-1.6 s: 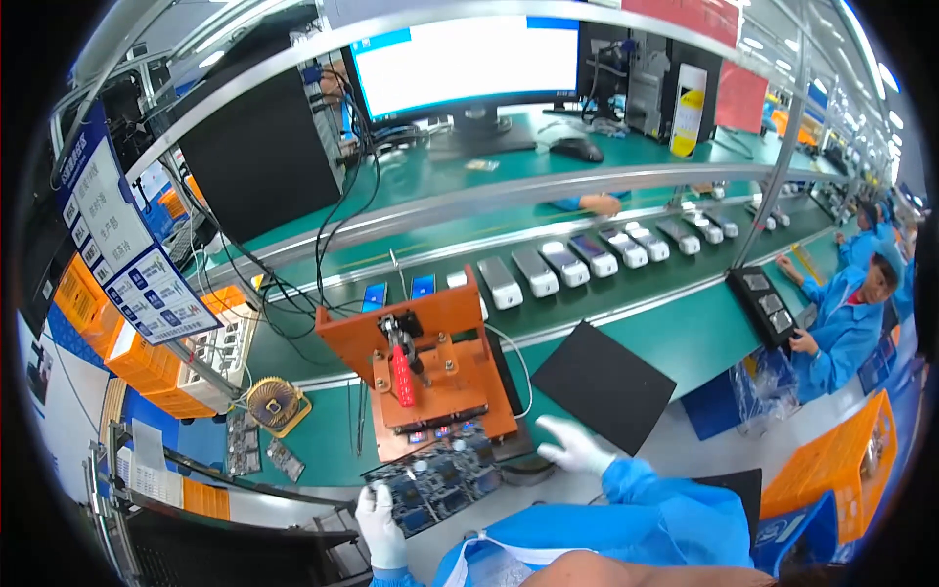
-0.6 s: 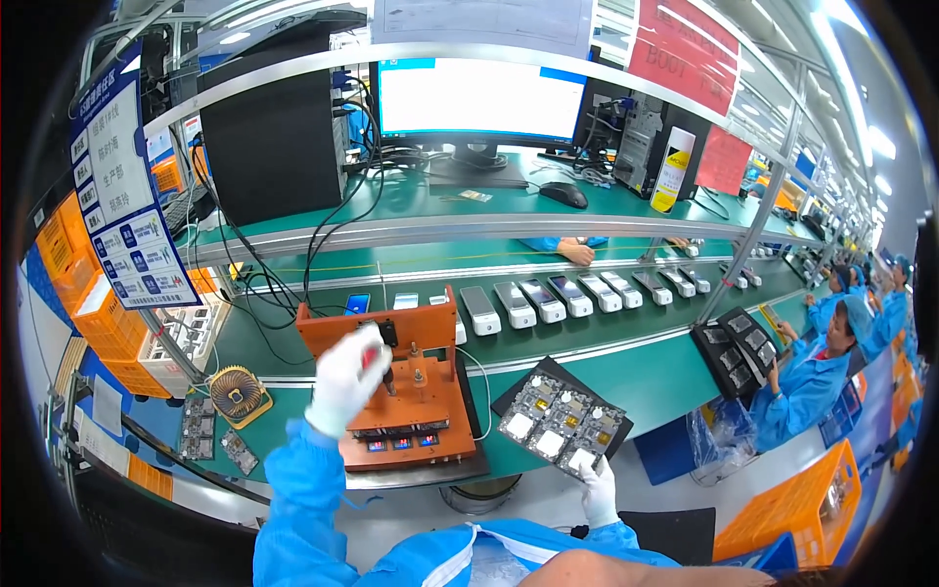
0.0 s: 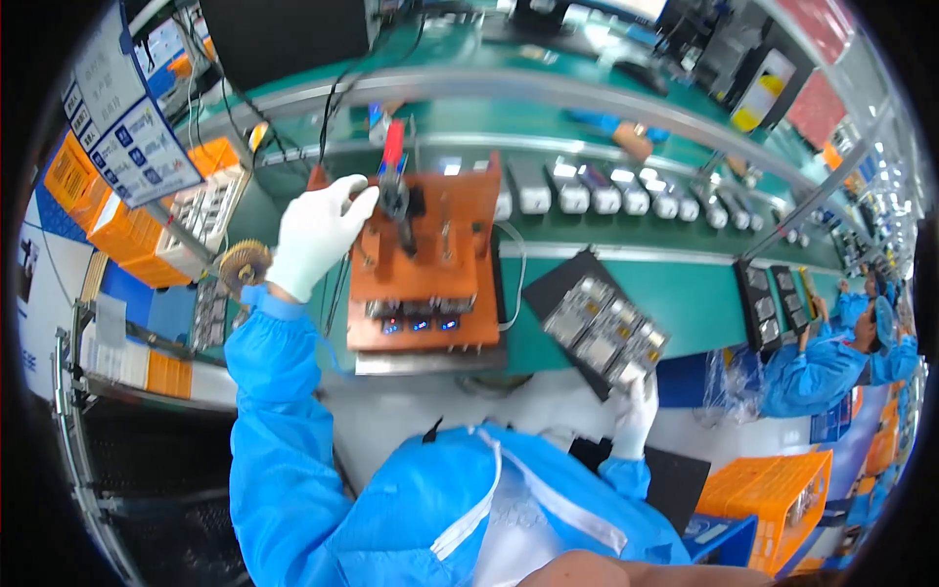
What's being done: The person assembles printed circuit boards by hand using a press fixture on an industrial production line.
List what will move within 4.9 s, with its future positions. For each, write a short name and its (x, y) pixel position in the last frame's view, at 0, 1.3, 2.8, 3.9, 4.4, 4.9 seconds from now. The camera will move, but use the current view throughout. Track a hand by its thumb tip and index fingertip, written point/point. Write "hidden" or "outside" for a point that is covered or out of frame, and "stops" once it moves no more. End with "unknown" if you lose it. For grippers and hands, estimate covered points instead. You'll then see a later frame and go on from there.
three-board circuit panel: (605, 332) (564, 321) (425, 305) stops
three-board circuit panel: (418, 307) (415, 321) (410, 371) (366, 421) (308, 395) (385, 367)
red-handled press lever: (393, 145) (393, 145) (393, 145) (355, 181) (399, 256) (399, 256)
left hand: (377, 198)/(368, 186) (361, 317)/(373, 314) (394, 357)/(390, 352) (337, 428)/(336, 417) (304, 446)/(282, 423) (334, 384)/(331, 371)
right hand: (643, 380)/(647, 363) (597, 367)/(603, 348) (473, 301)/(476, 289) (351, 191)/(349, 179) (365, 405)/(337, 357) (414, 367)/(400, 353)

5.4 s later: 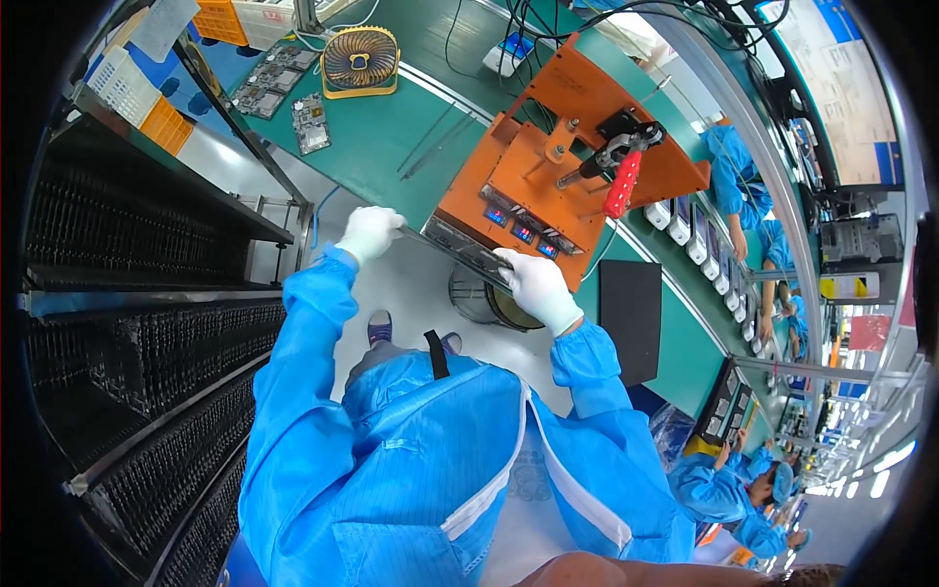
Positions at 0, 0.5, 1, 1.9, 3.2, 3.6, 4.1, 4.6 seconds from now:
three-board circuit panel: (464, 252) (462, 245) (456, 246) (456, 277) (498, 268) (474, 253) (451, 253) (446, 282)
thin circuit board edge strip: (412, 232) (345, 218) (428, 159) (438, 146) stops
left hand: (396, 236)/(397, 230) (317, 266)/(318, 262) (401, 193)/(401, 188) (395, 236)/(397, 231) (448, 241)/(456, 232) (449, 232)/(446, 225) (428, 251)/(437, 243) (392, 292)/(419, 276)
right hand: (502, 272)/(496, 255) (497, 265)/(489, 249) (491, 266)/(485, 245) (501, 326)/(489, 288) (528, 267)/(518, 240) (499, 267)/(492, 242) (478, 279)/(471, 249) (449, 324)/(441, 291)

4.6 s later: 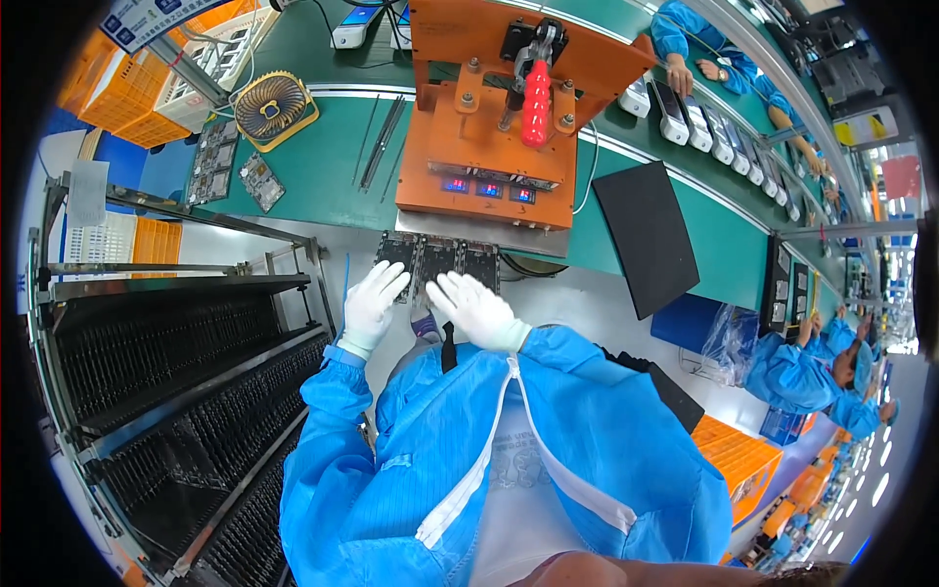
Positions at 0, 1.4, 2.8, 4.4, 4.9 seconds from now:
three-board circuit panel: (437, 269) (652, 244) (652, 244) hidden hidden
black foam sheet: (675, 399) (675, 399) (793, 291) (655, 271) (655, 271)
left hand: (391, 298)/(407, 275) (608, 209)/(629, 189) (514, 292)/(516, 271) (444, 322)/(432, 306) (235, 491)/(223, 539)
right hand: (453, 309)/(432, 281) (650, 279)/(663, 257) (744, 337)/(764, 317) (609, 268)/(626, 236) (552, 256)/(546, 227)

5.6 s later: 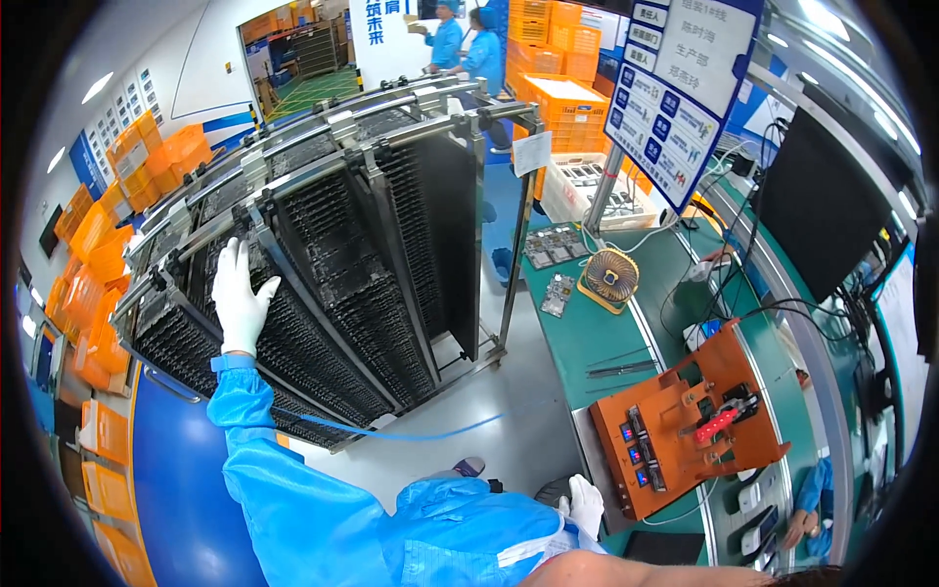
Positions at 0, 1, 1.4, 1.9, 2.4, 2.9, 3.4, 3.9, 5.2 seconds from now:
three-board circuit panel: hidden (245, 265) (233, 273) (489, 400) (621, 529) (630, 581) (639, 563) (632, 582) (621, 571)
red-handled press lever: (716, 426) (716, 426) (716, 426) (716, 426) (716, 426) (709, 414) (769, 354) (779, 373) (779, 373)
left hand: (272, 281)/(245, 246) (247, 298)/(243, 266) (226, 310)/(232, 281) (435, 388)/(444, 386) (615, 440)/(637, 406) (693, 438)/(718, 433) (788, 362)/(772, 361) (613, 396)/(613, 388) (602, 386)/(600, 377)
right hand: (562, 500)/(575, 479) (551, 488)/(562, 465) (552, 495)/(562, 473) (557, 469)/(574, 441) (612, 579)/(622, 567) outside outside outside outside

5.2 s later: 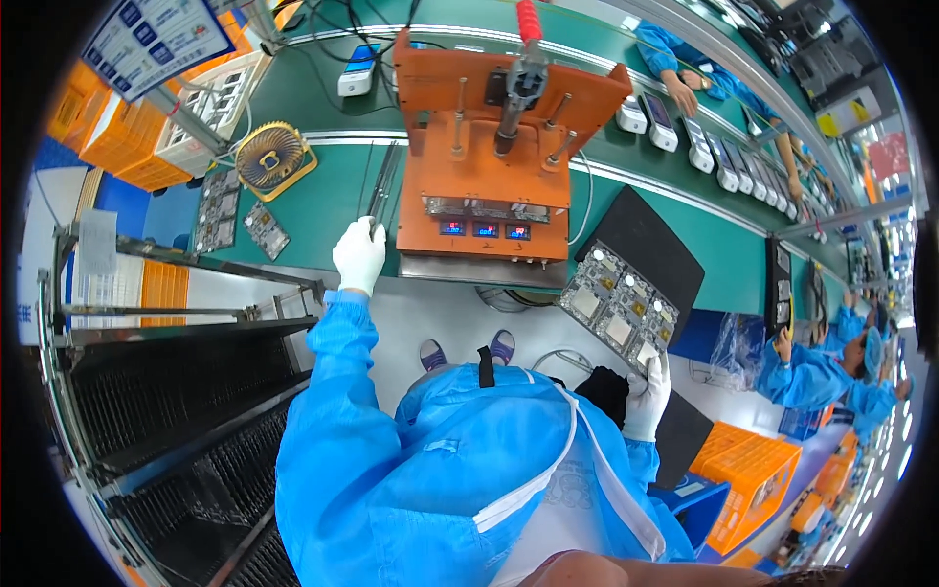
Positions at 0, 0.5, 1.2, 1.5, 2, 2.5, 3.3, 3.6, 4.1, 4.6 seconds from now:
three-board circuit panel: (486, 210) (489, 210) (466, 230) (397, 283) (443, 291) (458, 292) (466, 280) (466, 283) (448, 325) (378, 322)
three-board circuit panel: (619, 307) (620, 289) (615, 256) (552, 229) (485, 217) (484, 215) (487, 212) (491, 216) (479, 220) (479, 220)
red-handled press lever: (528, 21) (528, 21) (528, 21) (528, 21) (528, 21) (528, 21) (528, 21) (528, 21) (525, 31) (520, 126)
left hand: (388, 227)/(377, 223) (441, 197)/(431, 180) (401, 227)/(405, 222) (326, 295)/(339, 292) (424, 290)/(421, 282) (443, 280)/(438, 275) (449, 265)/(445, 262) (444, 268)/(446, 261) (420, 322)/(416, 316) (326, 340)/(331, 339)
right hand: (660, 360)/(659, 343) (655, 344)/(656, 326) (644, 305)/(650, 288) (595, 265)/(600, 249) (546, 213)/(545, 200) (545, 212)/(544, 197) (545, 203)/(550, 191) (552, 215)/(555, 205) (528, 4)/outside (484, 184)/(483, 173)

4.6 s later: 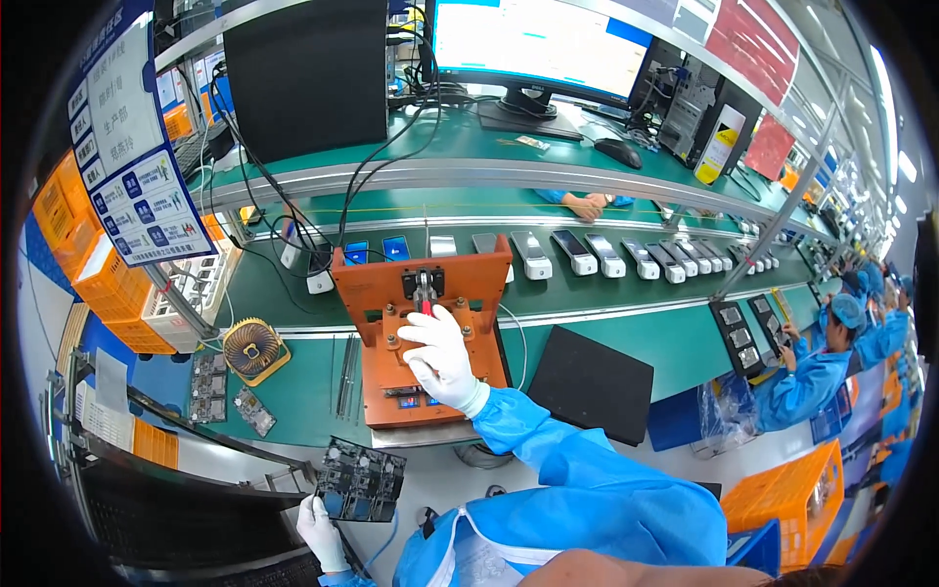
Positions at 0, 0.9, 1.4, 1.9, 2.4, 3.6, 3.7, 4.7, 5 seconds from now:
three-board circuit panel: (359, 481) (396, 441) (399, 442) (403, 467) (424, 457) (435, 451) (430, 453) (415, 463) (448, 473)
red-handled press lever: (427, 313) (424, 334) stops
thin circuit board edge strip: hidden hidden hidden (389, 449) (347, 429) hidden hidden hidden hidden
left hand: (318, 499)/(322, 499) (357, 458)/(349, 447) (369, 450)/(370, 446) (366, 453)/(369, 450) (330, 448)/(328, 442) (378, 454)/(390, 436) (379, 450)/(386, 436) (373, 480)/(383, 461) (359, 484)/(356, 468)
right hand: (410, 359)/(406, 352) (433, 438)/(417, 428) (428, 444)/(411, 436) (445, 481)/(413, 465) (481, 462)/(457, 451) (439, 419)/(433, 412) (435, 419)/(429, 410) (433, 485)/(405, 471) (465, 497)/(437, 486)

